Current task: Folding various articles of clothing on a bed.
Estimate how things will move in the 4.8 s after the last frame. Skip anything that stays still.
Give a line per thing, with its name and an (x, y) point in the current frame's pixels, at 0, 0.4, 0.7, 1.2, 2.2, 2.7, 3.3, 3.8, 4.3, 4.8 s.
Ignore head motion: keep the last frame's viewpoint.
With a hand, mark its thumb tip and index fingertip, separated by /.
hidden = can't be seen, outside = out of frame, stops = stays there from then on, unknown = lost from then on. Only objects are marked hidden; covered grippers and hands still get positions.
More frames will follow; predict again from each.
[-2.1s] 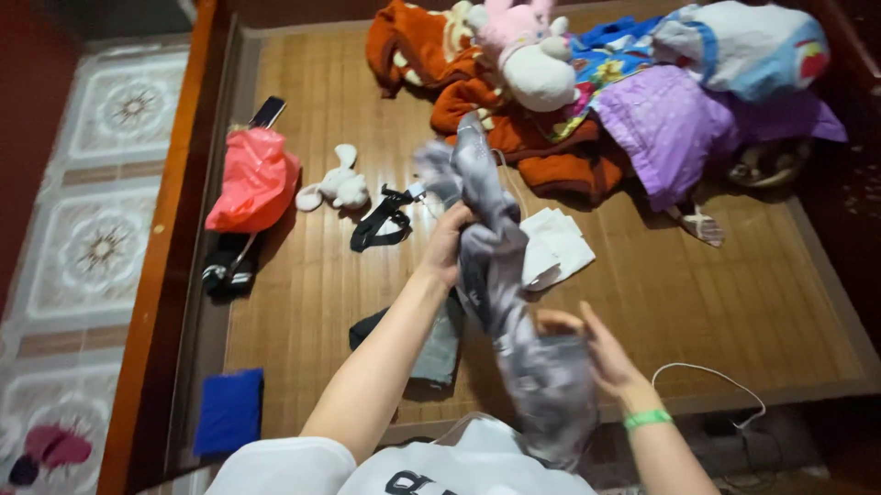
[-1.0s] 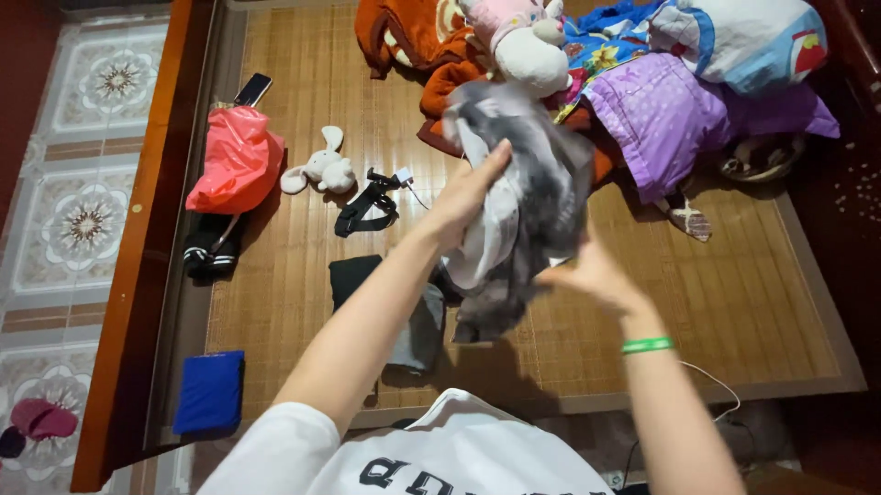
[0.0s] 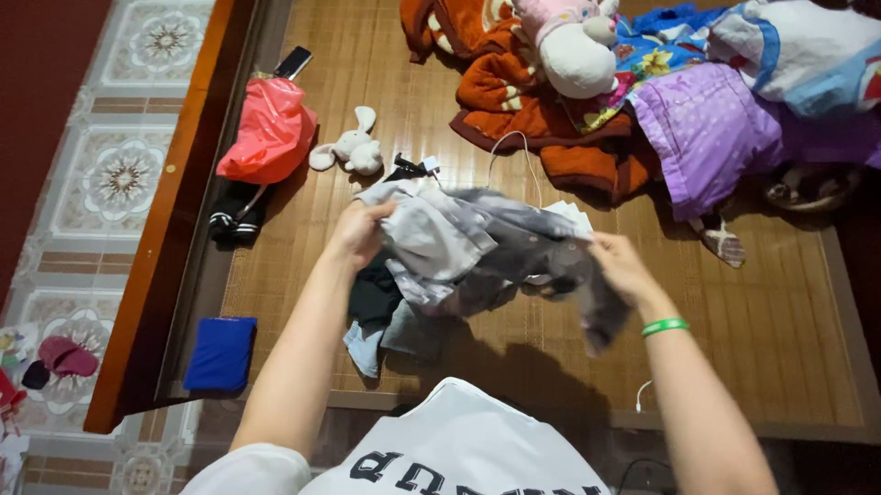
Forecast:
gray patterned button-up shirt: (482, 250) (515, 267) (527, 280) (500, 267) (542, 225) (559, 253) (519, 303) (501, 319) (446, 310) (496, 257)
white shirt: (567, 220) (567, 220) (567, 220) (567, 220) (567, 220) (567, 220) (567, 220) (567, 220) (455, 223) (477, 179)
folded sage green garment: (477, 226) (477, 226) (477, 226) (477, 226) (477, 226) (477, 226) (477, 226) (468, 219) (388, 226) (397, 230)
small folded black garment: (453, 250) (453, 250) (453, 250) (453, 250) (453, 250) (453, 250) (453, 250) (442, 245) (366, 254) (367, 260)
folded red garment: (439, 239) (439, 239) (439, 239) (439, 239) (439, 239) (439, 239) (439, 239) (439, 239) (364, 233) (355, 245)
large folded black garment: (373, 294) (373, 294) (373, 294) (373, 294) (373, 294) (373, 294) (373, 294) (373, 294) (331, 249) (327, 264)
folded gray jeans: (420, 330) (420, 330) (420, 330) (420, 330) (420, 330) (420, 330) (420, 330) (420, 330) (382, 253) (446, 211)
left hand: (397, 203)/(407, 196) (420, 250)/(409, 230) (534, 253)/(551, 237) (504, 297)/(516, 280) (471, 218)/(470, 197) (471, 262)/(481, 247) (515, 303)/(513, 306) (490, 267)/(488, 258) (403, 269)/(404, 261) (488, 263)/(493, 240)
right hand: (589, 249)/(573, 238) (583, 220)/(568, 228) (546, 238)/(549, 232) (546, 256)/(523, 246) (607, 242)/(609, 217) (615, 244)/(617, 244) (568, 293)/(568, 298) (531, 265)/(535, 259) (446, 269)/(445, 257) (540, 246)/(521, 239)

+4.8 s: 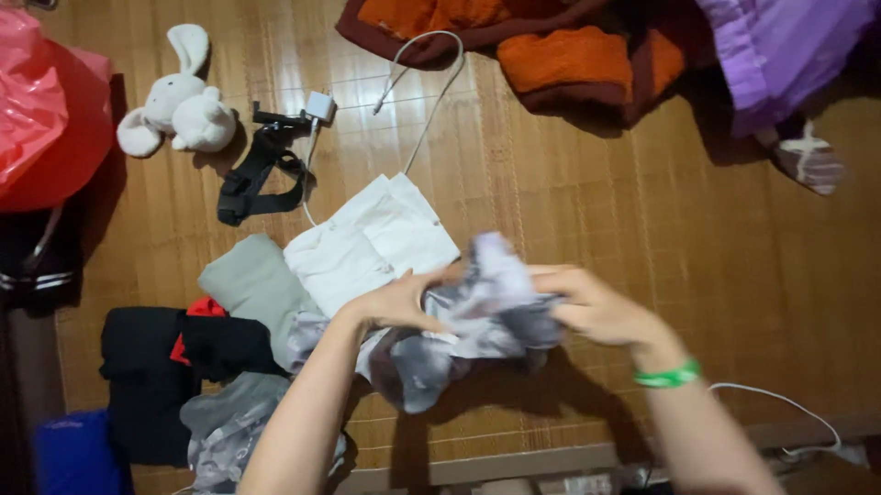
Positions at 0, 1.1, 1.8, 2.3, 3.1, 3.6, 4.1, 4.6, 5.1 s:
gray patterned button-up shirt: (461, 330) (456, 258) (458, 258) (464, 261) (469, 286) (469, 305) (464, 300) (474, 301) (482, 308)
left hand: (448, 330)/(452, 262) (422, 226)/(408, 197) (450, 298)/(447, 304) (418, 323)/(423, 323) (437, 384)/(434, 384) (412, 417)/(398, 421) (410, 387)/(418, 392) (392, 395)/(397, 402) (392, 431)/(384, 429)
right hand: (548, 317)/(506, 302) (572, 225)/(602, 198) (516, 290)/(511, 291) (538, 301)/(528, 298) (533, 366)/(532, 359) (594, 391)/(609, 378) (503, 375)/(513, 380) (565, 390)/(562, 392) (579, 420)/(578, 420)

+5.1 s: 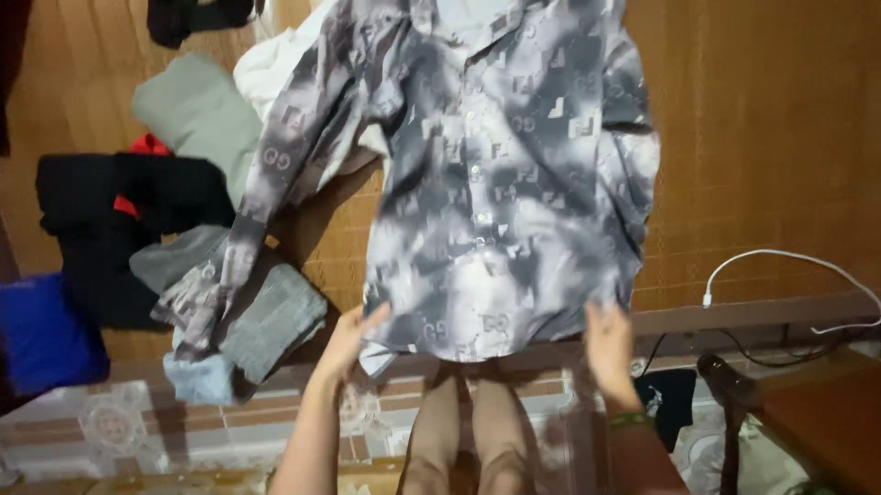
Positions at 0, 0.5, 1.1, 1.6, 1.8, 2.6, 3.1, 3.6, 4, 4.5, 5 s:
gray patterned button-up shirt: (489, 179) (502, 180) (506, 175) (501, 163) (499, 155) (488, 177) (461, 168) (479, 181) (491, 172) (498, 180) (496, 178)
left hand: (383, 314)/(376, 311) (547, 223)/(540, 196) (568, 162)/(572, 165) (587, 114)/(614, 128) (521, 141)/(552, 173) (438, 290)/(427, 288) (263, 270)/(229, 250) (354, 307)/(340, 282) (494, 304)/(483, 290) (474, 179)/(449, 192) (360, 172)/(352, 173)
right hand: (592, 305)/(591, 305) (638, 224)/(666, 210) (678, 249)/(712, 219) (732, 250)/(755, 239) (526, 274)/(549, 239) (534, 195)/(557, 137) (322, 151)/(332, 134) (399, 64)/(408, 62) (513, 121)/(523, 104) (494, 315)/(493, 299) (546, 306)/(562, 288)

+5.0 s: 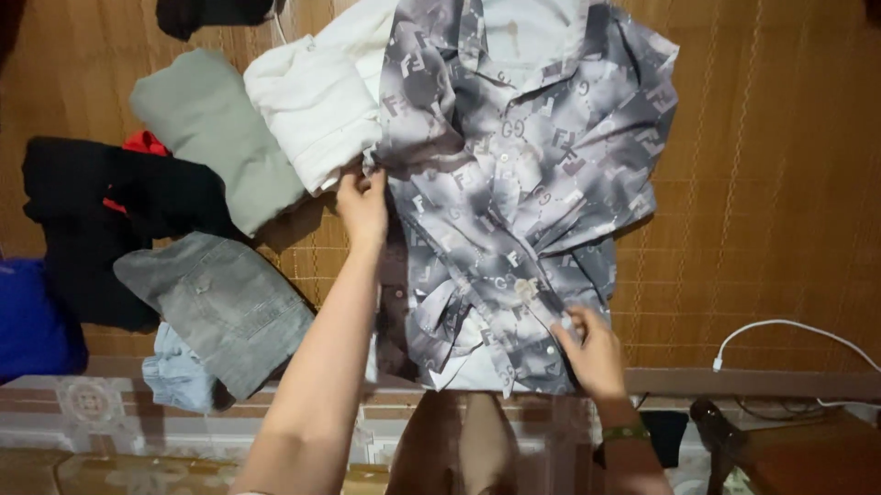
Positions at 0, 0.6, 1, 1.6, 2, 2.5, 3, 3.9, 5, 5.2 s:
gray patterned button-up shirt: (516, 193) (501, 205) (514, 252) (525, 170) (517, 196) (551, 194) (527, 208) (553, 212) (638, 238) (659, 249)
white shirt: (324, 99) (324, 99) (324, 99) (324, 99) (324, 99) (324, 99) (324, 99) (324, 99) (324, 99) (339, 112)
left hand: (376, 171)/(368, 170) (400, 352)/(382, 349) (382, 408)/(385, 407) (391, 150)/(379, 137) (404, 246)/(383, 233) (510, 254)/(552, 256) (450, 258)/(471, 218) (495, 185)/(492, 175) (322, 181)/(238, 159) (313, 174)/(271, 157)
right hand: (552, 329)/(570, 311) (562, 366)/(561, 368) (634, 438)/(621, 421) (645, 174)/(688, 157) (602, 268)/(614, 258) (558, 289)/(577, 253) (594, 267)/(563, 232) (608, 226)/(595, 228) (556, 236)/(566, 212) (428, 239)/(432, 217)

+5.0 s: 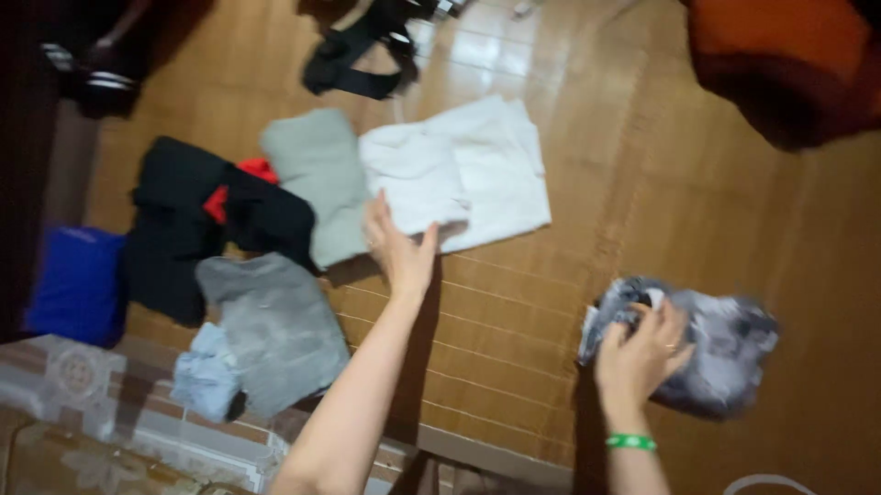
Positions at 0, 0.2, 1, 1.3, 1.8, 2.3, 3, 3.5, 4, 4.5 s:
gray patterned button-up shirt: (686, 346) (708, 379) stops
white shirt: (454, 172) (464, 177) (481, 389) (482, 474) outside outside outside outside outside outside
left hand: (434, 225)/(384, 190) (423, 217)/(396, 195) (424, 427)/(473, 390) outside outside/(368, 454) outside outside unknown
right hand: (613, 325)/(625, 307) (509, 295)/(515, 278) (562, 392)/(571, 340) (588, 388)/(541, 376) outside outside unknown

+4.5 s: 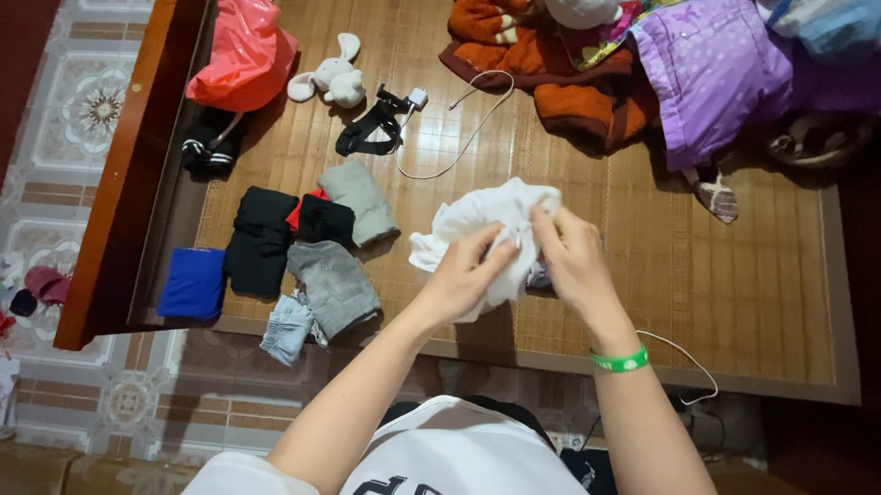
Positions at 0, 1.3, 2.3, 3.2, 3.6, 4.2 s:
white shirt: (489, 237) (474, 263) (475, 255) stops
left hand: (515, 249)/(516, 243) (495, 261)/(495, 257) (486, 272)/(487, 267) (492, 270)/(496, 266) (488, 278)/(489, 271) (487, 277)/(494, 261)
right hand: (544, 212)/(543, 238) (495, 257)/(508, 256) (496, 258)/(508, 265) (501, 259)/(498, 272) stops

